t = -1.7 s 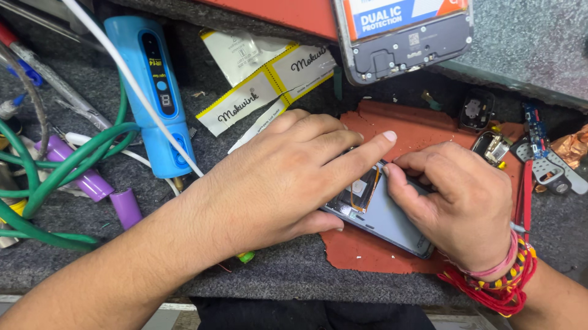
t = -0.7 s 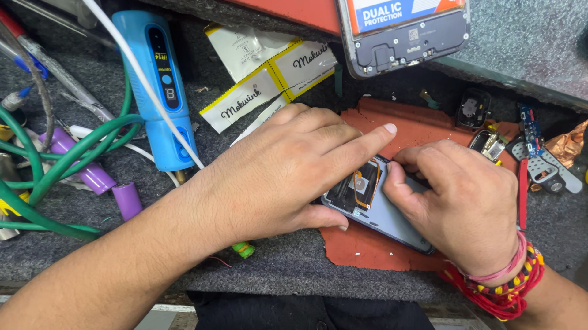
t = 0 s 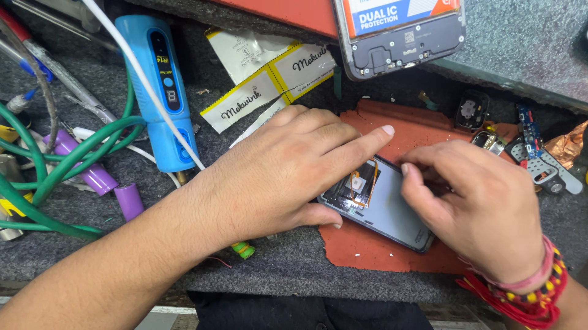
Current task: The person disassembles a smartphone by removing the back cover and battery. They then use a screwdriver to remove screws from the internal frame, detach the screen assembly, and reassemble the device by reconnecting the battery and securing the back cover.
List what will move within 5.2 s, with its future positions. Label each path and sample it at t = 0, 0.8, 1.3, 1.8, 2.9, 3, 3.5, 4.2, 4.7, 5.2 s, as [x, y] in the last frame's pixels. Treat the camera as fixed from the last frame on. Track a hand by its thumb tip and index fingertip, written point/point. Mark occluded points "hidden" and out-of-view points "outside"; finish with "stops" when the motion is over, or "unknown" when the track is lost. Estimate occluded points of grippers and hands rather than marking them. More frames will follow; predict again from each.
grey phone back cover: [379, 201] [385, 186] [385, 184] [384, 185] [384, 184] [384, 183] [383, 185] [382, 187] [387, 183] [390, 182]
right hand: [405, 168]/[409, 158] [368, 229]/[373, 218] [380, 222]/[379, 211] [385, 233]/[371, 215] [368, 225]/[372, 211] [369, 227]/[372, 212] [357, 228]/[361, 212] [359, 235]/[357, 214] [364, 231]/[368, 211] [362, 222]/[366, 210]

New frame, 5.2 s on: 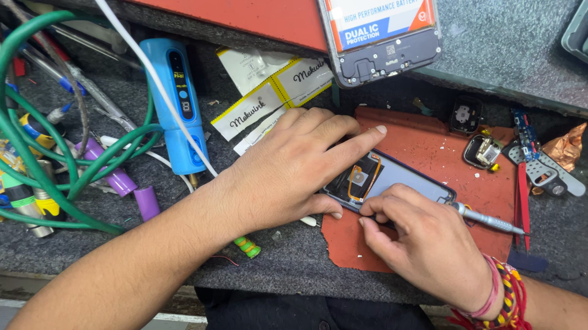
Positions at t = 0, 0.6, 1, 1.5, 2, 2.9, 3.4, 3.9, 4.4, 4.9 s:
grey phone back cover: [389, 184] [395, 183] [390, 179] [388, 178] [392, 176] [390, 175] [392, 177] [393, 176] [392, 174] [388, 172]
right hand: [364, 224]/[368, 213] [364, 224]/[376, 216] [365, 221]/[375, 213] [363, 218]/[372, 211] [370, 211]/[375, 205] [370, 215]/[379, 206] [370, 218]/[380, 210] [380, 211]/[376, 193] [384, 204]/[385, 190] [368, 205]/[376, 191]

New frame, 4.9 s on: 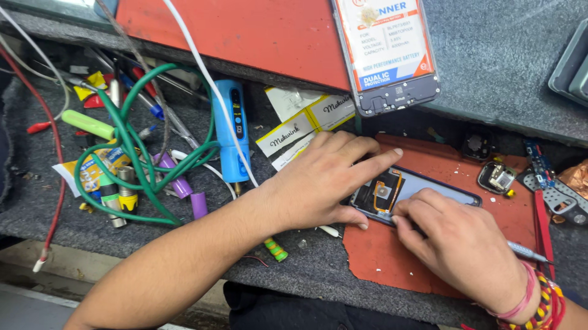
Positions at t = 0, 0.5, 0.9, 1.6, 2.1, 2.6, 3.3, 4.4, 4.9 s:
grey phone back cover: [412, 196] [418, 199] [409, 194] [413, 198] [414, 202] [412, 200] [412, 200] [415, 207] [411, 208]
right hand: [393, 226]/[401, 214] [396, 235]/[401, 225] [391, 226]/[391, 215] [393, 232]/[388, 214] [390, 240]/[389, 220] [381, 240]/[386, 223] [386, 237]/[394, 227] [383, 238]/[395, 230] [399, 251]/[398, 233]

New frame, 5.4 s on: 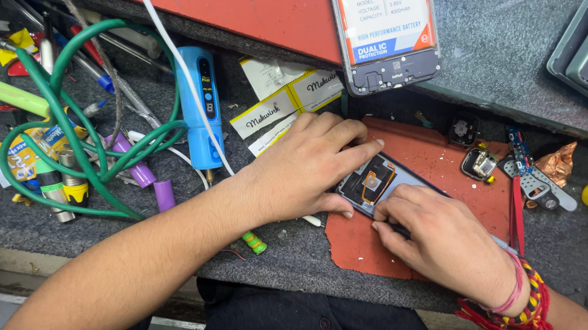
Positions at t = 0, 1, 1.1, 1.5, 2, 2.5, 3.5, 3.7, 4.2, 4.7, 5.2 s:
grey phone back cover: [396, 192] [396, 193] [397, 193] [397, 193] [398, 193] [397, 199] [400, 194] [403, 195] [411, 194] [421, 200] [421, 200]
opened smartphone with orange and white battery: [386, 27] [386, 27] [386, 27] [386, 27] [386, 27] [386, 27] [394, 17] [395, 17] [388, 20] [394, 62] [413, 127]
left hand: [343, 220]/[381, 145] [343, 220]/[381, 145] [343, 220]/[381, 145] [343, 219]/[382, 145] [343, 218]/[380, 145] [343, 221]/[385, 142] [359, 91]/[380, 100] [358, 77]/[382, 94] [348, 79]/[357, 99] [371, 136]/[384, 144] [396, 199]/[413, 180]
right hand: [379, 233]/[382, 219] [373, 229]/[376, 218] [374, 230]/[377, 219] [370, 228]/[375, 211] [372, 229]/[373, 210] [426, 195]/[424, 187] [419, 189]/[415, 173] [416, 194]/[419, 178] [441, 181]/[441, 162] [465, 171]/[454, 136] [441, 189]/[421, 152]

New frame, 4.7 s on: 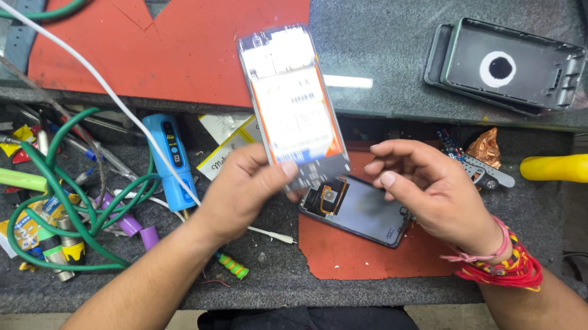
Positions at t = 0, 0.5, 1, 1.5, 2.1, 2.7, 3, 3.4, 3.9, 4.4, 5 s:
grey phone back cover: [360, 211] [360, 211] [375, 212] [374, 204] [376, 179] [379, 178] [377, 178] [380, 179] [378, 181] [374, 178] [374, 178]
opened smartphone with orange and white battery: [292, 108] [329, 152] [297, 167] [288, 209] [307, 219] [330, 239] [328, 238] [333, 233] stops
silver precision screwdriver: [442, 232] [442, 232] [442, 232] [442, 232] [442, 232] [442, 232] [442, 232] [442, 232] [442, 232] [442, 232] [430, 220]
left hand: [293, 166]/[311, 170] [329, 214]/[345, 195] [286, 170]/[301, 154] [286, 207]/[303, 191] [310, 213]/[306, 198] [326, 230]/[324, 215] [323, 237]/[317, 221] [320, 258]/[317, 227] [311, 274]/[295, 223] [329, 210]/[330, 169] [294, 156]/[298, 149]
right hand: [387, 179]/[375, 152] [368, 198]/[352, 170] [376, 192]/[376, 167] [389, 187]/[387, 174] [402, 171]/[403, 158] [404, 171]/[405, 157] [405, 171]/[404, 159] [405, 174]/[405, 159] [402, 175]/[401, 159] [413, 175]/[414, 154] [437, 230]/[445, 214]

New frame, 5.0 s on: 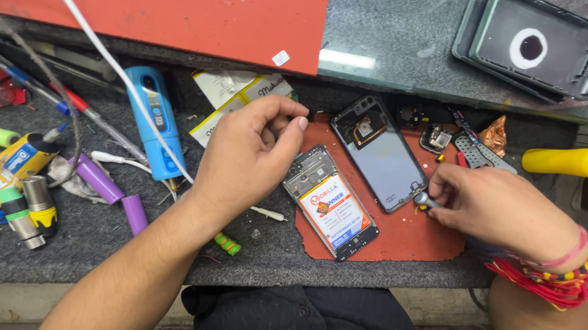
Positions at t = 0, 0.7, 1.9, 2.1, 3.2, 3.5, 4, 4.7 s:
silver precision screwdriver: [429, 202] [394, 164] [424, 182] [419, 185] [396, 176] [374, 167] [368, 163] [375, 169]
left hand: [300, 123]/[304, 116] [300, 127]/[303, 117] [335, 174]/[339, 162] [334, 176]/[340, 166] [313, 159]/[327, 135] [307, 160]/[319, 131] [305, 159]/[317, 126] [315, 159]/[319, 155]
right hand: [434, 212]/[444, 196] [411, 172]/[415, 156] [457, 192]/[459, 181] [447, 198]/[452, 186] [412, 188]/[422, 172] [390, 177]/[399, 161] [382, 173]/[391, 157] [392, 180]/[403, 165]

